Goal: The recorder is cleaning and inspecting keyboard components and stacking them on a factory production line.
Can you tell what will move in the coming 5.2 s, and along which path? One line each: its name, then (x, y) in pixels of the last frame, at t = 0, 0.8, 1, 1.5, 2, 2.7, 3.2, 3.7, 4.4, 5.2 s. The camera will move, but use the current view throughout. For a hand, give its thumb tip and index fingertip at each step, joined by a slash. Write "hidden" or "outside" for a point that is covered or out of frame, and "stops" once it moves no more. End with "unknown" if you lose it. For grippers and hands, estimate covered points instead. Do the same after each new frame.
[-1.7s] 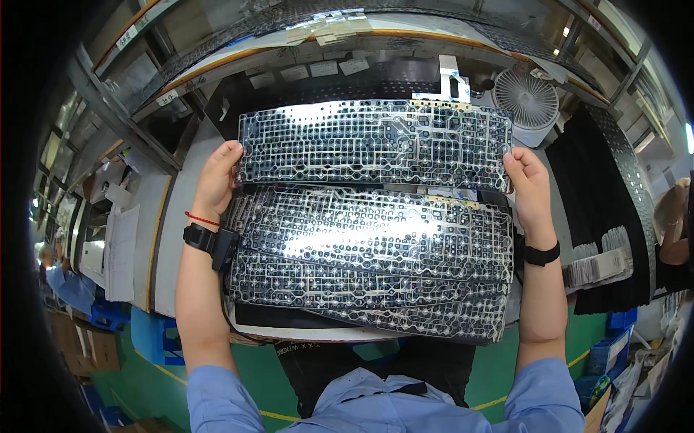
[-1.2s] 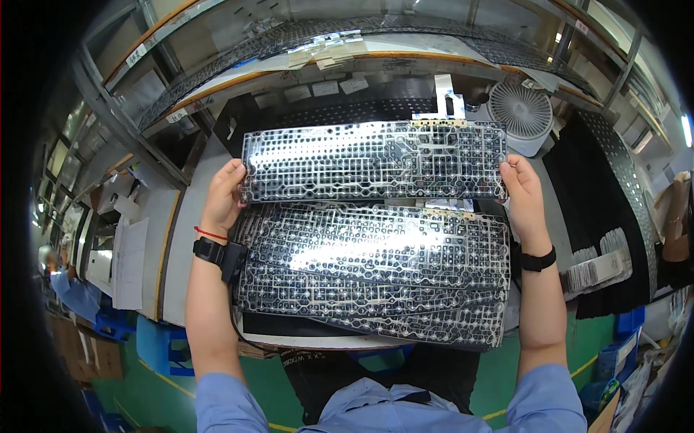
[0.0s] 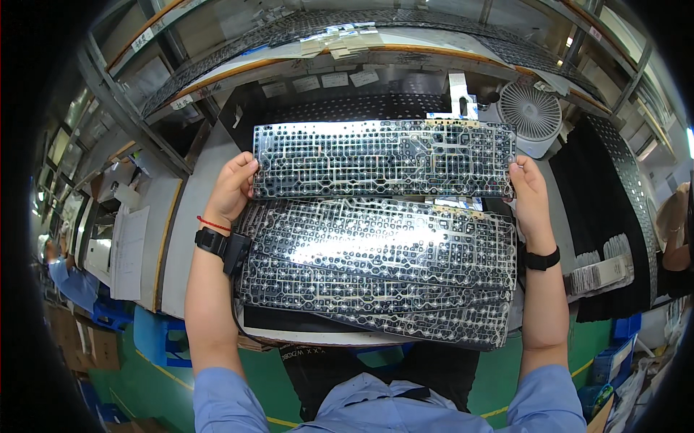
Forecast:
keyboard membrane circuit sheet: (384, 159) (384, 154) (379, 151) (381, 157) (382, 155) (285, 59) (274, 32) stops
keyboard membrane circuit sheet: (382, 245) (382, 245) (382, 245) (382, 245) (382, 245) (382, 245) (392, 234) (390, 196) (380, 183) (383, 150)
left hand: (256, 159)/(254, 168) (249, 148)/(260, 150) (240, 147)/(250, 147) (251, 157)/(259, 159) (254, 156)/(261, 157) (162, 134)/(167, 127) (138, 140)/(143, 134) (251, 154)/(276, 164) (260, 162)/(267, 162) (245, 154)/(253, 160)
right hand: (512, 164)/(505, 164) (514, 173)/(509, 168) (508, 176)/(505, 169) (506, 166)/(500, 164) (508, 166)/(503, 163) (491, 186)/(489, 173) (480, 219)/(477, 192) (499, 175)/(498, 171) (506, 164)/(499, 166) (514, 164)/(505, 170)

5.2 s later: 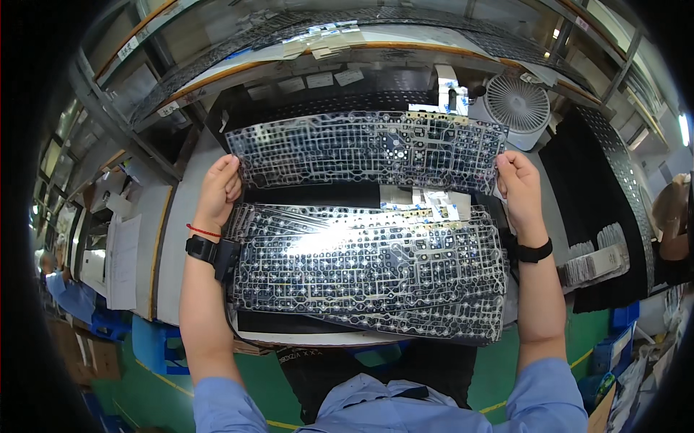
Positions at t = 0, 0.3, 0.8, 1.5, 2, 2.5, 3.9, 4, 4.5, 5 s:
keyboard membrane circuit sheet: (369, 148) (370, 166) (358, 141) (335, 120) (335, 120) (335, 120) hidden hidden hidden hidden
keyboard membrane circuit sheet: (369, 267) (369, 267) (369, 267) (373, 238) (368, 197) (364, 168) (338, 121) stops
keyboard membrane circuit sheet: hidden hidden hidden (368, 287) (368, 287) (368, 287) (368, 287) (368, 287) (372, 284) (374, 238)
left hand: (232, 159)/(240, 164) (232, 156)/(244, 150) (232, 162)/(239, 156) (234, 159)/(252, 160) (250, 169)/(255, 174) (233, 158)/(239, 163) (226, 159)/(237, 152) (228, 159)/(239, 153) (234, 160)/(247, 155) (264, 195)/(274, 180)
right hand: (502, 157)/(493, 164) (495, 162)/(493, 162) (479, 186)/(482, 178) (479, 187)/(482, 188) (487, 167)/(484, 169) (492, 164)/(488, 172) (463, 203)/(462, 176) (465, 202)/(463, 169) (471, 191)/(465, 175) (496, 165)/(492, 158)

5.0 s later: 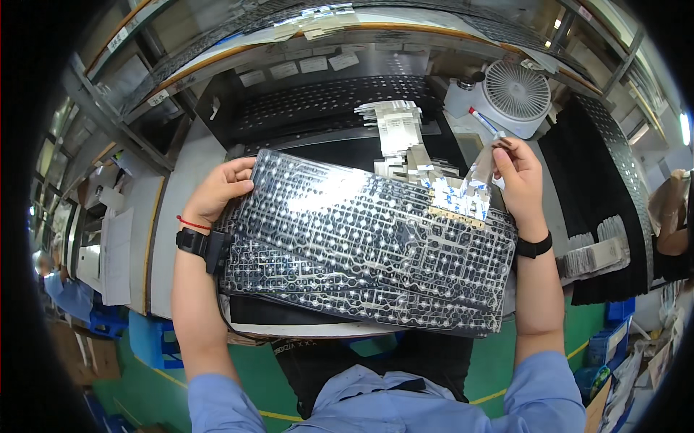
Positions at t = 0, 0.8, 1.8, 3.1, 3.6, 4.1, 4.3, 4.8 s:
keyboard membrane circuit sheet: (369, 225) (356, 178) (363, 174) (361, 168) (336, 101) (330, 102) stops
keyboard membrane circuit sheet: hidden hidden (363, 231) (363, 231) (363, 231) (364, 226) (372, 212) (363, 182)
left hand: (255, 182)/(266, 167) (227, 149)/(237, 150) (234, 150)/(242, 154) (229, 147)/(237, 144) (215, 148)/(223, 141) (222, 146)/(235, 143) (226, 147)/(242, 145) (238, 156)/(244, 156)
right hand: (496, 152)/(491, 144) (478, 165)/(472, 154) (490, 150)/(485, 146) (489, 154)/(488, 144) (484, 156)/(481, 141) (473, 175)/(468, 171) (482, 160)/(479, 163) (491, 150)/(483, 149)

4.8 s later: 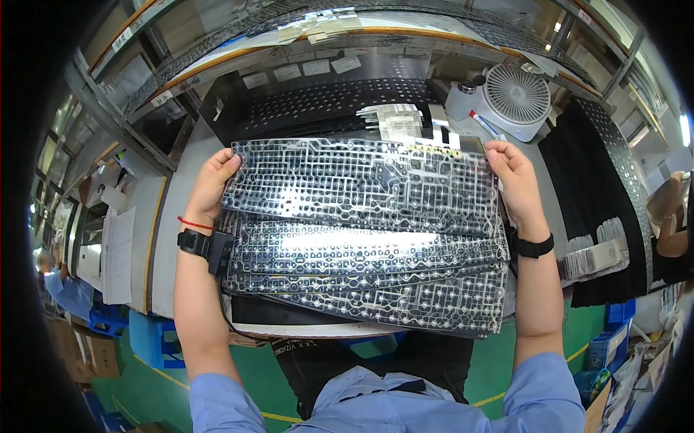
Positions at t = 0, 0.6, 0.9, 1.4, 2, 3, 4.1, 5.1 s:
keyboard membrane circuit sheet: (364, 184) (384, 189) (383, 214) (382, 220) (372, 167) (355, 157) (366, 181) (375, 167)
left hand: (241, 158)/(247, 158) (275, 163)/(279, 104) (392, 275)/(405, 188) (400, 386)/(389, 374) (229, 146)/(246, 149) (230, 152)/(238, 154) (273, 137)/(281, 140) (240, 159)/(249, 154)
right hand: (490, 153)/(483, 151) (488, 156)/(478, 147) (477, 165)/(466, 156) (475, 161)/(465, 154) (494, 148)/(486, 142) (487, 154)/(488, 168) (474, 158)/(470, 168) (492, 146)/(482, 154)

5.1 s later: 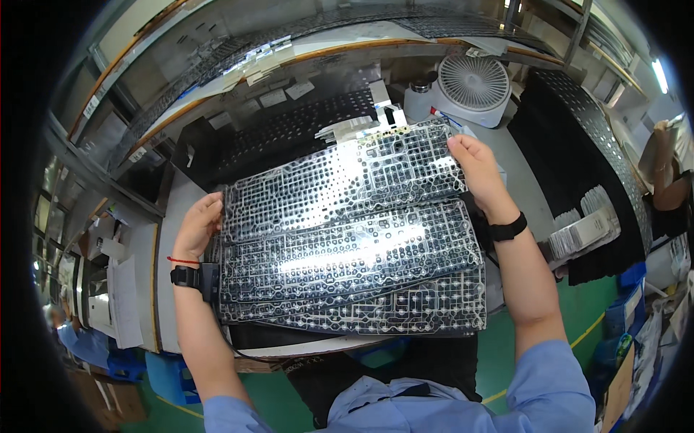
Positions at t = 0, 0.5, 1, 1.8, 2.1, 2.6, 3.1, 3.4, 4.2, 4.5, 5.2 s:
keyboard membrane circuit sheet: (342, 185) (335, 183) (330, 180) (312, 181) (316, 170) (318, 162) (323, 187) (284, 137) stops
keyboard membrane circuit sheet: (349, 257) (349, 257) (349, 257) (349, 257) (349, 257) (349, 257) (349, 257) (349, 257) (345, 225) (345, 209) (344, 216)
left hand: (216, 199)/(225, 193) (223, 203)/(226, 200) (216, 200)/(220, 196) (215, 200)/(220, 193) (214, 195)/(218, 192) (201, 192)/(210, 193) (220, 199)/(225, 195) (200, 193)/(205, 184) (211, 195)/(223, 188) (223, 206)/(230, 197) (226, 208)/(232, 204)
right hand: (449, 141)/(441, 152) (437, 155)/(433, 148) (453, 143)/(449, 150) (437, 201)/(426, 186) (448, 147)/(443, 152) (465, 134)/(454, 144) (448, 153)/(448, 126) (445, 153)/(442, 138) (440, 166)/(436, 163) (446, 157)/(442, 152) (435, 179)/(422, 166)

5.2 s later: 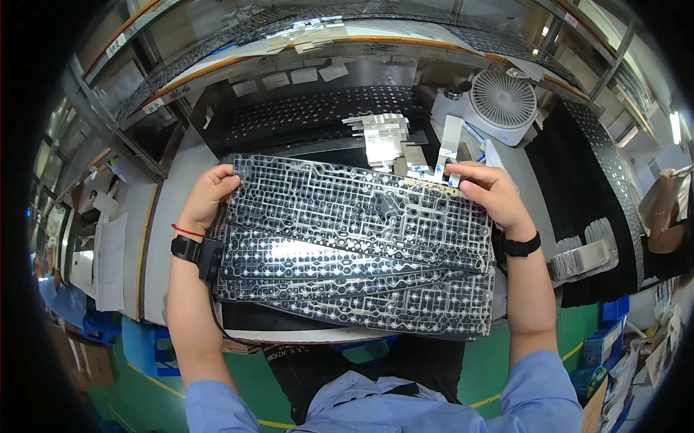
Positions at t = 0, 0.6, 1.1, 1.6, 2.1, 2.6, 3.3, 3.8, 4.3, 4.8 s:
keyboard membrane circuit sheet: (358, 206) (354, 199) (351, 181) (347, 161) (346, 156) (351, 138) (342, 135) (319, 113) stops
keyboard membrane circuit sheet: (349, 254) (349, 254) (349, 254) (349, 254) (349, 254) (349, 254) (349, 254) (351, 235) (355, 205) (345, 156)
left hand: (238, 178)/(244, 174) (234, 173)/(241, 168) (230, 167)/(237, 163) (222, 160)/(230, 163) (220, 160)/(223, 168) (207, 154)/(223, 159) (218, 161)/(224, 155) (214, 157)/(227, 152) (230, 167)/(244, 167) (225, 162)/(230, 163)
right hand: (461, 185)/(449, 170) (468, 173)/(451, 163) (478, 157)/(469, 160) (475, 159)/(470, 165) (479, 156)/(473, 161) (492, 150)/(479, 156) (475, 161)/(472, 148) (455, 191)/(454, 185) (471, 165)/(470, 169) (478, 157)/(472, 162)

